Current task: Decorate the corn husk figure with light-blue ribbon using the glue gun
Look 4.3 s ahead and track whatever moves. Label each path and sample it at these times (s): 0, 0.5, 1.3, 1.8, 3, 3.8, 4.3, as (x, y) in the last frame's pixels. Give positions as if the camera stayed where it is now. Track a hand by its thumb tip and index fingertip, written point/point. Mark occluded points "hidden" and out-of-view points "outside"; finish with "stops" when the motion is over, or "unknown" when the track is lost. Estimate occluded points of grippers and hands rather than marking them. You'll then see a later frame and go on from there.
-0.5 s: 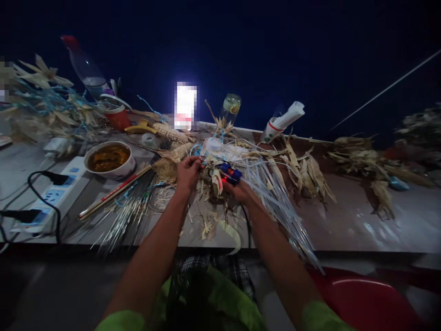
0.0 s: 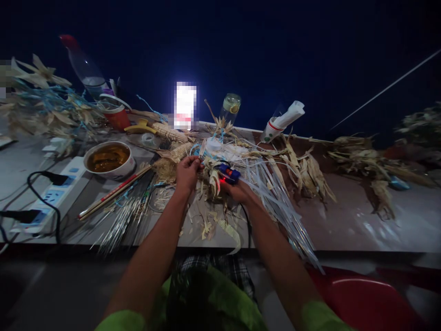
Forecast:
blue hot glue gun: (229, 174) (245, 171) (251, 186) stops
small corn husk figure: (200, 160) (200, 157) (206, 157) (206, 154) (211, 159) stops
left hand: (201, 160)/(199, 159) (201, 160)/(199, 159) (207, 161)/(206, 160) (207, 160)/(204, 158) (210, 163)/(210, 162) (213, 164)/(211, 163) (215, 163)/(210, 163)
right hand: (218, 181)/(218, 180) (232, 178)/(234, 171) (239, 161)/(234, 155) (209, 164)/(209, 157) (215, 158)/(215, 159) stops

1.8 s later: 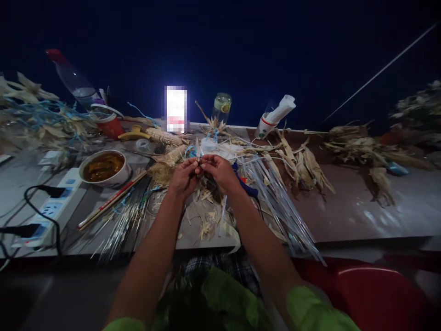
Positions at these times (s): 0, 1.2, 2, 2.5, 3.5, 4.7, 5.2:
small corn husk figure: (198, 156) (205, 160) (205, 161) (204, 161) (194, 153) (189, 152) (191, 152)
left hand: (200, 162)/(197, 160) (204, 165)/(204, 164) (207, 165)/(205, 164) (208, 164)/(204, 164) (198, 159)/(193, 159) (192, 160)/(187, 158) (195, 160)/(191, 155)
right hand: (202, 165)/(203, 159) (208, 159)/(208, 160) (210, 159)/(208, 160) (209, 159)/(208, 160) (217, 155)/(213, 156) (227, 146)/(225, 148) (231, 148)/(229, 152)

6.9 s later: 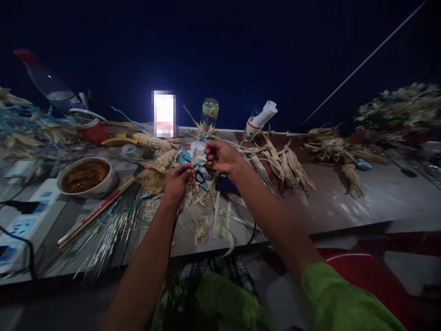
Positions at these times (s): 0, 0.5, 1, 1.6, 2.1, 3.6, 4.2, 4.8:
small corn husk figure: (191, 164) (193, 159) (192, 160) (190, 160) (187, 158) (203, 172) (195, 167) (172, 160)
thin corn husk strip: hidden hidden hidden hidden (246, 113) (207, 167) (198, 166) (195, 164)
left hand: (195, 171)/(192, 166) (194, 169)/(190, 163) (194, 169)/(191, 166) (192, 168)/(188, 165) (190, 168)/(187, 165) (205, 174)/(202, 174) (196, 167)/(194, 168) (184, 163)/(178, 170)
right hand: (206, 144)/(209, 147) (243, 146)/(245, 148) (240, 153)/(236, 152) (235, 150)/(232, 151) (247, 128)/(248, 132) (209, 155)/(211, 161) (198, 167)/(200, 171) (205, 163)/(203, 167)

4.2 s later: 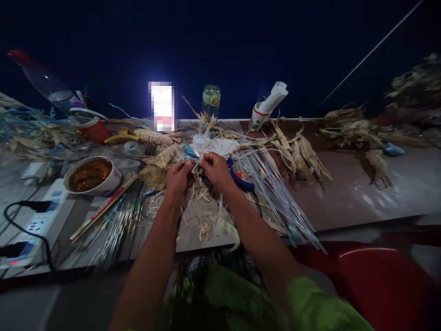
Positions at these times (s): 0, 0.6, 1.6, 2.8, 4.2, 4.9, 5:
black-handled scissors: (203, 166) (203, 166) (197, 167) (187, 184) (193, 177) (216, 157) (212, 154)
small corn husk figure: (195, 162) (170, 155) (164, 156) (156, 157) (167, 161) (184, 157) (183, 157)
tangle of light-blue ribbon: (190, 153) (190, 153) (190, 153) (190, 153) (190, 153) (202, 161) (200, 161)
left hand: (195, 161)/(194, 163) (183, 157)/(178, 165) (176, 158)/(176, 165) (165, 155)/(167, 166) (177, 156)/(178, 166) (196, 161)/(196, 163) (198, 162)/(197, 165)
right hand: (199, 161)/(201, 165) (206, 156)/(204, 161) (206, 167)/(205, 163) (188, 192)/(188, 181) (190, 185)/(191, 178) (208, 160)/(212, 153) (205, 156)/(211, 149)

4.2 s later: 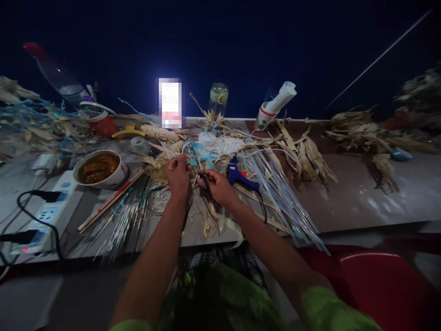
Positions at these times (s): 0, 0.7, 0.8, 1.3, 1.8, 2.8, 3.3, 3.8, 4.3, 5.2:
black-handled scissors: (202, 173) (224, 153) (221, 150) (219, 147) (227, 145) (210, 165) (212, 166) (209, 158) (206, 165) (205, 174)
small corn husk figure: (174, 156) (191, 153) (191, 153) (196, 160) (192, 154) (183, 153) (183, 153) (186, 151) (185, 154) (196, 158)
left hand: (184, 152)/(184, 162) (203, 157)/(203, 160) (204, 159)/(203, 162) (210, 163)/(207, 163) (204, 160)/(200, 161) (197, 159)/(191, 160) (197, 160)/(191, 161) (199, 158)/(195, 155) (197, 157)/(193, 157) (201, 159)/(197, 161)
right hand: (196, 181)/(197, 174) (216, 156)/(219, 150) (212, 153)/(217, 146) (212, 146)/(221, 144) (221, 144)/(226, 142) (209, 177)/(205, 170) (212, 176)/(209, 169) (204, 167)/(206, 155) (203, 170)/(205, 168) (203, 153)/(205, 158)

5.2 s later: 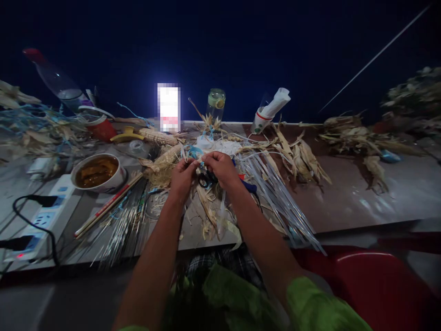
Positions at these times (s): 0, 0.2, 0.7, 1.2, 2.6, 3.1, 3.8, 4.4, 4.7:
black-handled scissors: (205, 177) (205, 177) (204, 174) (203, 171) (215, 154) (213, 157) (243, 141) (214, 162) (213, 168)
small corn husk figure: (195, 161) (187, 158) (177, 153) (173, 155) (179, 154) stops
tangle of light-blue ribbon: (198, 152) (198, 152) (198, 152) (198, 152) (198, 152) (198, 152) (204, 143) (201, 157) (201, 157)
left hand: (200, 162)/(196, 164) (198, 161)/(192, 163) (191, 159)/(186, 161) (188, 158)/(183, 161) (193, 161)/(188, 163) stops
right hand: (202, 156)/(203, 161) (202, 157)/(203, 162) (202, 174)/(206, 171) (201, 179)/(205, 177) (227, 147)/(221, 144) (217, 159)/(210, 154) (239, 152)/(233, 145) (212, 174)/(210, 163) (212, 179)/(209, 168)

